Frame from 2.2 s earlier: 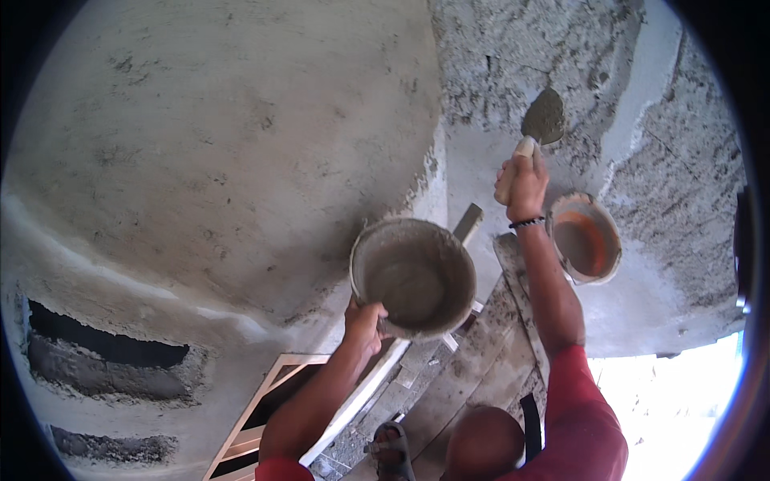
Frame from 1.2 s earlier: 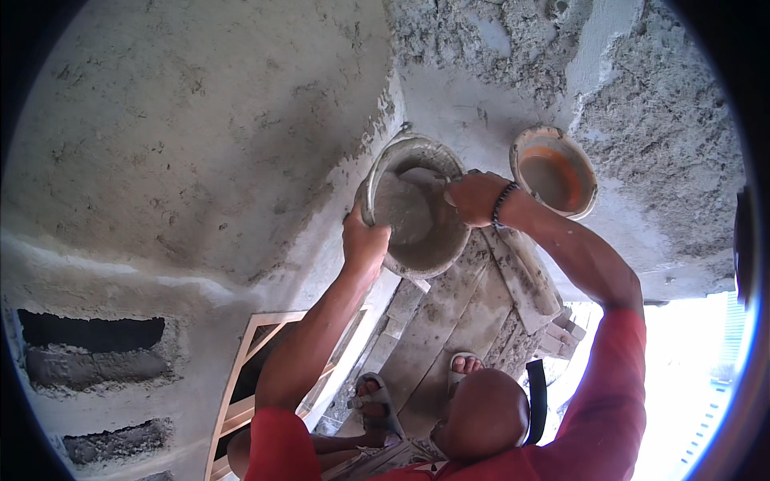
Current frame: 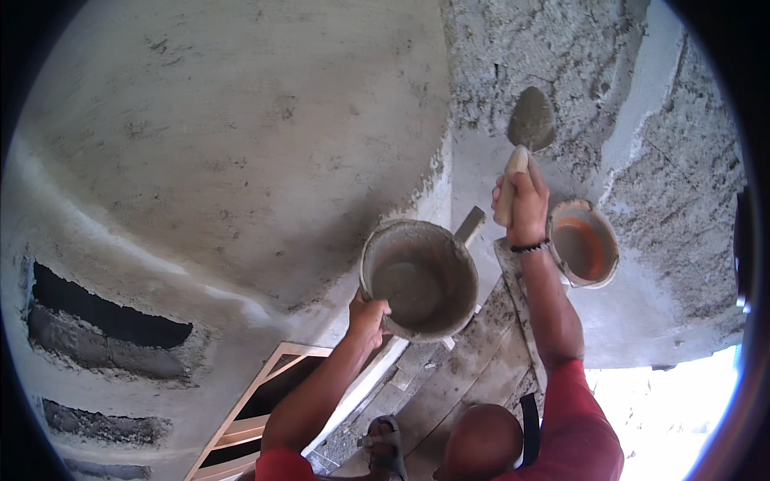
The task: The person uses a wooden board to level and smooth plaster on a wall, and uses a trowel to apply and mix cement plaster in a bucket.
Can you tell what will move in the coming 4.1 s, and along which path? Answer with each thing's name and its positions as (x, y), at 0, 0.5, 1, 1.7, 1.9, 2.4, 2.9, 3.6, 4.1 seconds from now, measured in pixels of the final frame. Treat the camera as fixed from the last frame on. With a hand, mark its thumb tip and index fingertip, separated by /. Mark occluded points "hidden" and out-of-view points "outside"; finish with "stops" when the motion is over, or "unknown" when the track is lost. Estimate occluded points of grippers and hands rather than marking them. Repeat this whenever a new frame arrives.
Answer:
steel trowel with wooden handle: (527, 138) (473, 48) (483, 245) (462, 290) (472, 276) (477, 243) (456, 244) (503, 290) (453, 313)
cement-coated plaster bucket: (419, 280) (413, 285) (468, 271) (453, 269) (440, 278) (378, 352) (387, 333) (470, 293) (452, 284)
left hand: (390, 309)/(383, 284) (381, 318)/(373, 295) (433, 279)/(429, 248) (418, 288)/(417, 262) (406, 306)/(398, 279) (336, 381)/(330, 358) (351, 357)/(348, 331) (433, 291)/(439, 251) (413, 302)/(410, 272)
right hand: (515, 174)/(512, 159) (461, 88)/(461, 77) (507, 278)/(505, 265) (493, 308)/(479, 305) (504, 300)/(486, 291) (441, 266)/(451, 254) (482, 289)/(472, 265) (506, 297)/(504, 297) (480, 327)/(465, 323)

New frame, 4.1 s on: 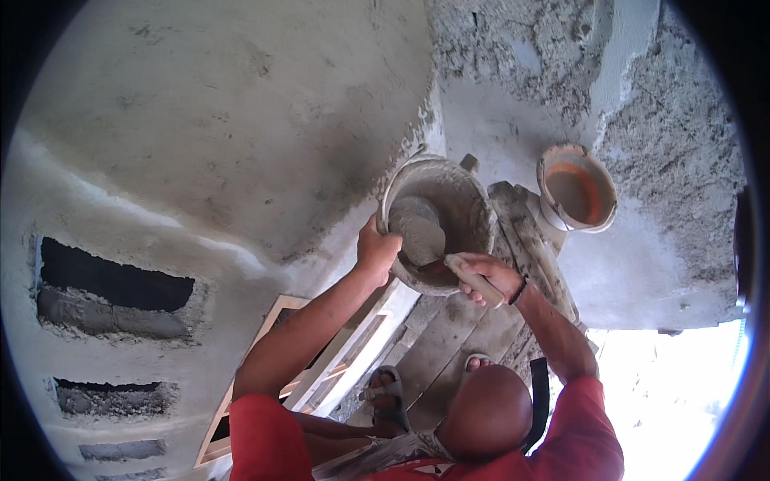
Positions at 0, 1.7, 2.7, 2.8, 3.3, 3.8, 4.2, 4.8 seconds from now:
steel trowel with wooden handle: (439, 253) (436, 194) (472, 215) (460, 181) (466, 232) (479, 214) (482, 206) (493, 210)
cement-coated plaster bucket: (437, 224) (459, 185) (450, 203) (451, 206) (453, 204) (454, 205) (461, 201) (465, 199)
left hand: (398, 243)/(395, 214) (419, 224)/(412, 192) (410, 222)/(407, 191) (413, 223)/(409, 191) (417, 225)/(413, 193) (421, 227)/(413, 194) (432, 232)/(419, 196) (433, 217)/(426, 183)
right hand: (467, 266)/(452, 263) (445, 250)/(444, 234) (491, 244)/(483, 230) (492, 233)/(486, 220) (491, 252)/(480, 232) (515, 236)/(507, 223) (510, 236)/(506, 226) (501, 211)/(505, 218)

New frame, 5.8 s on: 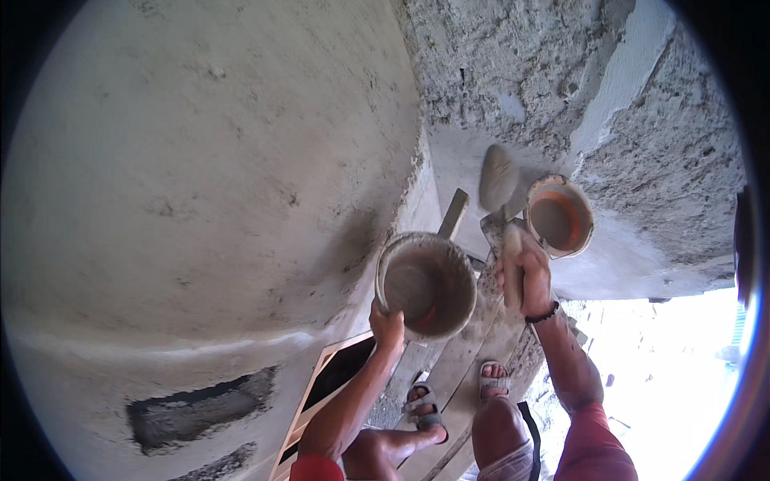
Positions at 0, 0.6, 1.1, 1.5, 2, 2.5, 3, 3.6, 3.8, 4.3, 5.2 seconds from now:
steel trowel with wooden handle: (503, 204) (356, 78) (531, 306) (494, 288) (520, 268) (542, 258) (538, 205) (452, 326) (445, 332) (535, 193) (568, 424)
cement-coated plaster bucket: (426, 286) (383, 344) (458, 288) (518, 248) (535, 196) (499, 152) (489, 63) (463, 181) (404, 269) (344, 383) (488, 327)
left hand: (396, 312)/(388, 298) (366, 383)/(352, 359) (420, 336)/(406, 310) (437, 306)/(429, 271) (446, 294)/(429, 243) (435, 294)/(408, 243) (422, 291)/(402, 221) (379, 305)/(364, 258) (371, 346)/(352, 314) (345, 431)/(332, 413) (438, 370)/(427, 359)
right hand: (519, 256)/(507, 232) (343, 165)/(366, 114) (547, 354)/(541, 328) (523, 320)/(505, 298) (535, 308)/(525, 277) (555, 328)/(555, 287) (549, 258)/(542, 225) (516, 347)/(480, 347) (503, 360)/(474, 355) (515, 224)/(512, 213) (558, 450)/(555, 448)

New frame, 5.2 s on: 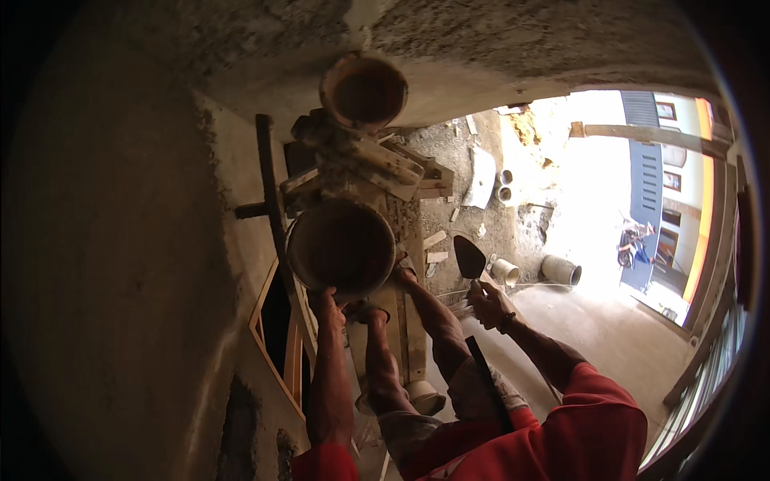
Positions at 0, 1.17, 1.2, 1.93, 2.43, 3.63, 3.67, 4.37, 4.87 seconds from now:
steel trowel with wooden handle: (472, 267) (486, 365) (484, 362) (494, 345) (516, 313) (460, 246) (454, 227) (326, 314) (365, 365)
cement-coated plaster bucket: (340, 249) (414, 213) (411, 210) (629, 267) stops
left hand: (334, 286)/(322, 280) (333, 238)/(311, 233) (335, 237)/(311, 231) (439, 313)/(428, 289) (305, 396)/(290, 389) (377, 440)/(370, 435) (379, 438)/(372, 434) (398, 411)/(395, 411) (379, 406)/(381, 413)
right hand: (476, 293)/(473, 290) (481, 384)/(479, 383) (481, 385)/(478, 383) (488, 367)/(486, 358) (512, 339)/(510, 329) (469, 250)/(476, 249) (465, 238)/(471, 236) (359, 317)/(348, 303) (393, 375)/(382, 365)

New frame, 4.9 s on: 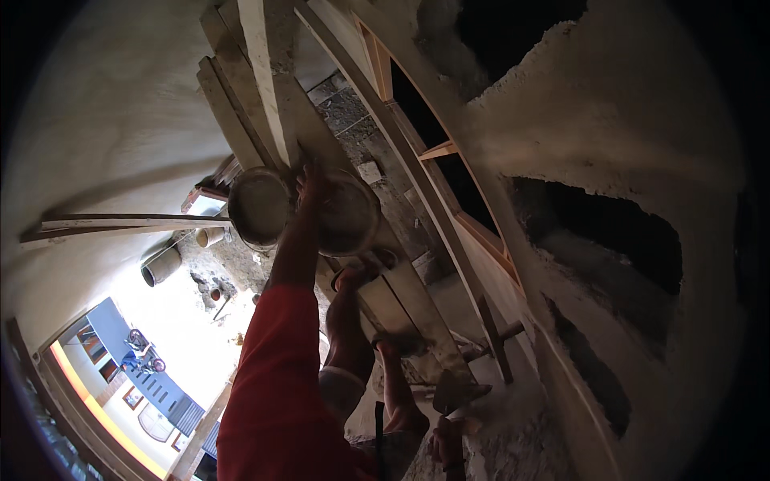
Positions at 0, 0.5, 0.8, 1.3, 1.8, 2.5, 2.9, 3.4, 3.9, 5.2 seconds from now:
steel trowel with wooden handle: (448, 402) (454, 417) (444, 439) (406, 437) (318, 429) (445, 444) hidden hidden hidden (452, 427)
bucket full of wet plaster: (340, 213) (362, 240) (409, 302) (464, 368) (458, 403) (443, 400) stops
long wooden leveling board: (262, 66) (262, 66) (262, 66) (262, 66) (262, 66) (262, 66) (262, 66) (262, 66) outside (395, 261)
left hand: (333, 182)/(319, 160) (379, 269)/(381, 254) (418, 323)/(426, 306) (463, 385)/(456, 383) (452, 414)/(449, 409) (441, 394)/(445, 378) (412, 320)/(417, 297) (358, 236)/(346, 206) unknown
right hand: (435, 430)/(440, 419) (439, 446)/(441, 437) (432, 456)/(434, 451) (393, 452)/(395, 447) (313, 440)/(312, 433) (442, 452)/(440, 451) (444, 442)/(443, 438) (405, 419)/(402, 415) (451, 421)/(455, 412) (491, 409)/(490, 398)

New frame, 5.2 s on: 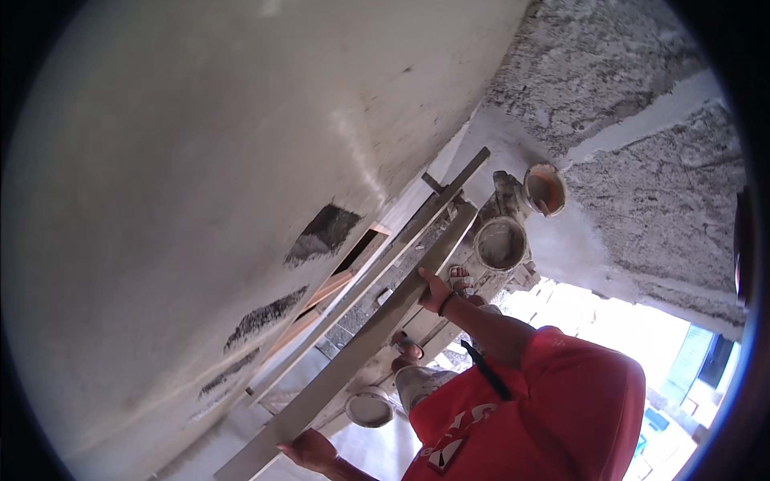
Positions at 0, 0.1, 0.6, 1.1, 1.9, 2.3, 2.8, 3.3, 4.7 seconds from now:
long wooden leveling board: (365, 344) (377, 324) (381, 256) (369, 226) (377, 211) (386, 197) (379, 202) (372, 200) (385, 239)
left hand: (277, 448)/(270, 420) (284, 420)/(289, 406) (331, 307)/(335, 300) (325, 283)/(325, 279) (343, 261)/(343, 257) (350, 252)/(350, 248) (340, 265)/(339, 259) (329, 275)/(330, 269) (306, 357)/(308, 349)
right hand: (420, 269)/(413, 272) (429, 255)/(423, 257) (425, 201)/(424, 202) (405, 196)/(406, 198) (422, 173)/(420, 174) (431, 158)/(430, 159) (424, 163)/(424, 162) (417, 166)/(418, 165) (403, 238)/(404, 232)

